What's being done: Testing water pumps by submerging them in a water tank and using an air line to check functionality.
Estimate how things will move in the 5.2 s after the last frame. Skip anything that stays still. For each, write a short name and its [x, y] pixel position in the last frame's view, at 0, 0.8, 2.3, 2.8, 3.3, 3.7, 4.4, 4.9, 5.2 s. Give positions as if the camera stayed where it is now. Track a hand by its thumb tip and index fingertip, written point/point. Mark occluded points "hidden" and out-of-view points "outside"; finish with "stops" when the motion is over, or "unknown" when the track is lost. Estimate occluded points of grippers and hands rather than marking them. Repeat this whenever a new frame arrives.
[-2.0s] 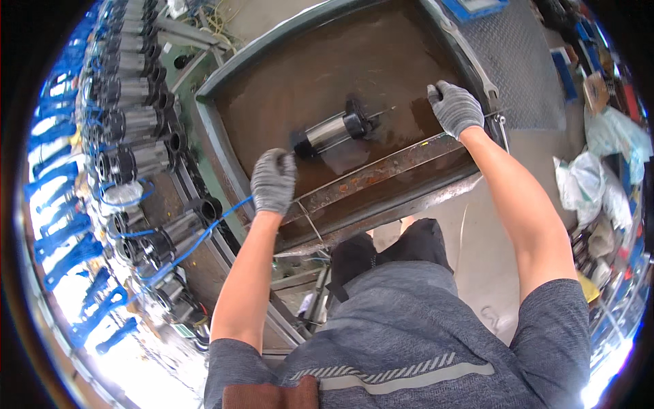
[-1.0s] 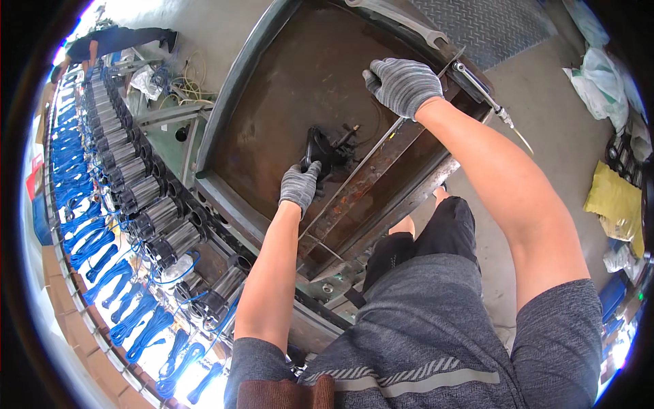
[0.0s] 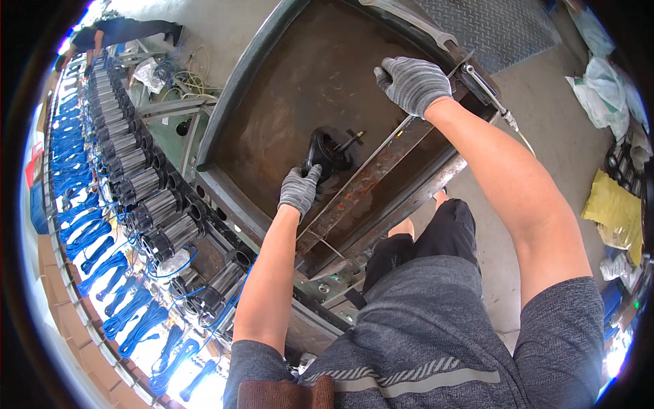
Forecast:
steel and black submersible pump: [327, 153] [283, 209] [351, 234] [347, 244] [345, 244] [345, 243] [349, 247] [348, 244] [358, 243]
left hand: [316, 167]/[310, 174] [271, 226]/[268, 226] [301, 253]/[304, 250] [312, 243]/[323, 242] [309, 239]/[321, 240] [308, 243]/[322, 243] [318, 262]/[316, 253] [311, 260]/[318, 256] [310, 247]/[324, 249]
right hand: [380, 70]/[393, 73] [326, 177]/[327, 158] [339, 232]/[337, 214] [348, 214]/[350, 202] [346, 216]/[352, 202] [346, 215]/[351, 203] [353, 220]/[358, 212] [345, 216]/[348, 202] [358, 213]/[361, 202]

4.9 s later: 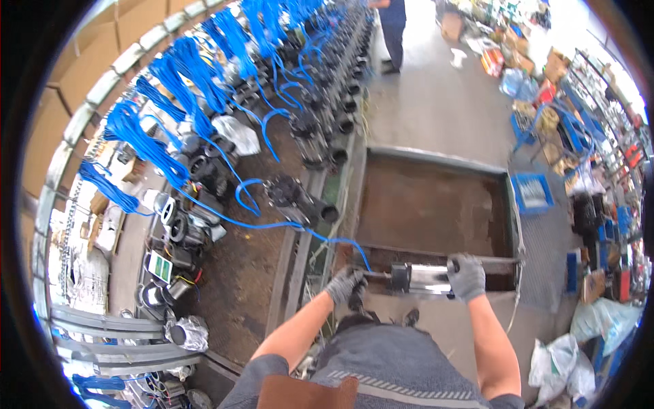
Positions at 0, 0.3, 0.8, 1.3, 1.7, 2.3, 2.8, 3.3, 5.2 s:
steel and black submersible pump: [426, 279] [429, 285] [426, 276] [430, 279] [444, 280] [431, 279] [428, 275] [426, 277] [420, 276]
metal socket tool: [374, 276] [371, 278] [347, 255] [356, 254] stops
left hand: [362, 270]/[364, 274] [358, 265]/[362, 276] [333, 247]/[336, 258] [346, 250]/[347, 263] [404, 291]/[402, 281] [401, 289]/[399, 277] [341, 239]/[341, 241] [321, 224]/[327, 227] [342, 285]/[345, 280]
right hand: [450, 263]/[453, 260] [454, 268]/[456, 266] [453, 260]/[455, 257] [478, 244]/[473, 244] [475, 284]/[472, 281] [480, 269]/[471, 272] [475, 284]/[478, 280] [475, 277]/[472, 278] [474, 280]/[471, 286]

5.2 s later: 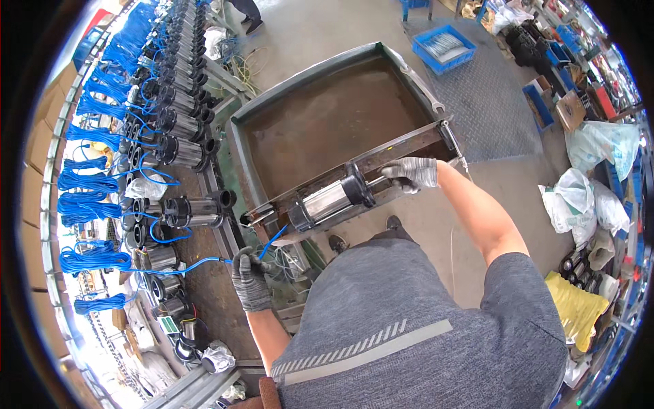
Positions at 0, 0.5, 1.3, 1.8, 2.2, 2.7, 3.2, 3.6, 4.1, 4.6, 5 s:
steel and black submersible pump: [328, 200] [328, 200] [328, 200] [328, 200] [363, 184] [383, 167] [393, 166] [399, 161] [324, 199] [354, 184] [349, 186]
coiled blue power cable: [95, 260] [95, 260] [95, 260] [95, 260] [95, 260] [95, 260] [95, 260] [95, 260] [95, 260] [96, 247] [88, 250]
left hand: [243, 256]/[247, 249] [242, 253]/[249, 245] [239, 252]/[246, 243] [229, 243]/[236, 237] [167, 262]/[177, 253] [205, 236]/[217, 209] [212, 239]/[228, 214] [219, 245]/[232, 230] [205, 253]/[211, 255] [132, 255]/[125, 260] [111, 246]/[106, 254]
right hand: [383, 173]/[387, 181] [394, 177]/[389, 172] [386, 182]/[385, 178] [404, 168]/[399, 164] [455, 145]/[455, 140] [423, 157]/[424, 148] [426, 159]/[420, 150] [422, 150]/[417, 144] [346, 172]/[349, 169] [361, 169]/[355, 166] [350, 174]/[353, 159]

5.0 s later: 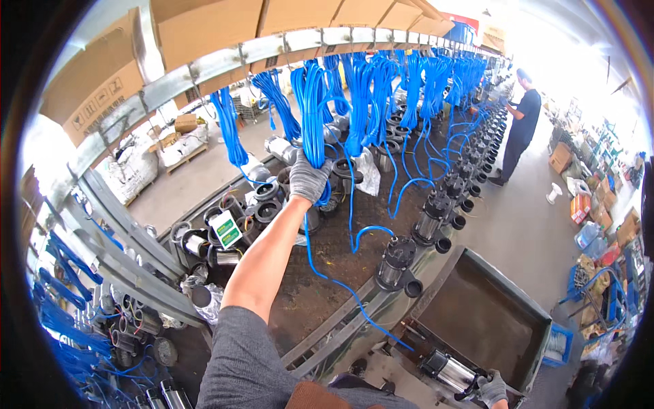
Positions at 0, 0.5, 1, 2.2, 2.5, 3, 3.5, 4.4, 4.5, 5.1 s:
steel and black submersible pump: [453, 373] [448, 363] [430, 354] [197, 390] stops
coiled blue power cable: [312, 118] [221, 221] [71, 345] [102, 355] stops
left hand: [331, 161]/[312, 149] [287, 266]/[257, 242] [114, 362]/[100, 357] outside outside outside/[239, 408] outside outside outside outside
right hand: [479, 377]/[486, 371] [478, 372]/[480, 363] [471, 374]/[468, 371] [210, 396]/[214, 399] [195, 399]/[207, 403] outside outside outside outside outside

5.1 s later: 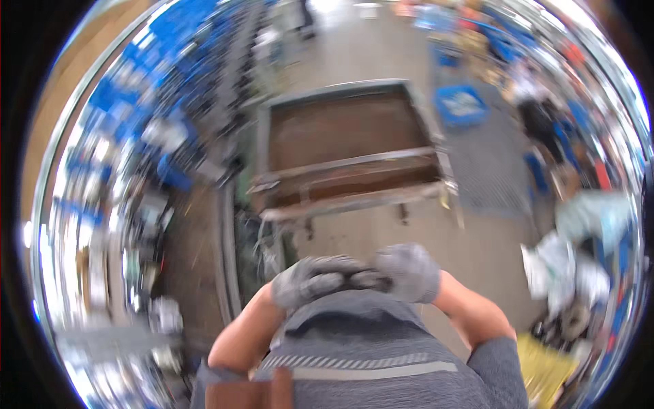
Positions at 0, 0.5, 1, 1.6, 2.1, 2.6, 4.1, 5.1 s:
left hand: [340, 282]/[362, 273] [352, 247]/[362, 251] [308, 221]/[320, 219] [270, 207]/[289, 210] [259, 214]/[278, 209] [269, 220]/[273, 210] [237, 220]/[240, 212] [266, 259]/[242, 243]
right hand: [369, 279]/[377, 274] [346, 235]/[359, 239] [321, 213]/[313, 205] [343, 238]/[312, 216] [323, 254]/[298, 239] [303, 251]/[282, 233] [323, 262]/[299, 247] [246, 225]/[238, 218]

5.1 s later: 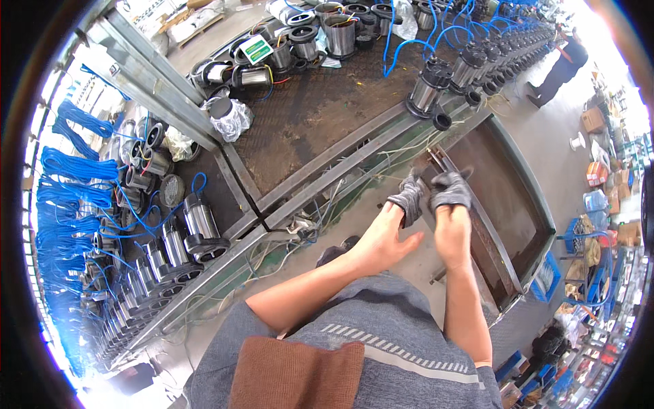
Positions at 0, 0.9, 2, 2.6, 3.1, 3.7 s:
left hand: [419, 236]/[415, 197] [322, 208]/[323, 196] [302, 194]/[296, 199] [346, 333]/[343, 328] [408, 370]/[409, 367] [449, 389]/[453, 386]
right hand: [439, 196]/[439, 181] [339, 214]/[338, 196] [349, 371]/[348, 369] [279, 388]/[280, 384] outside outside

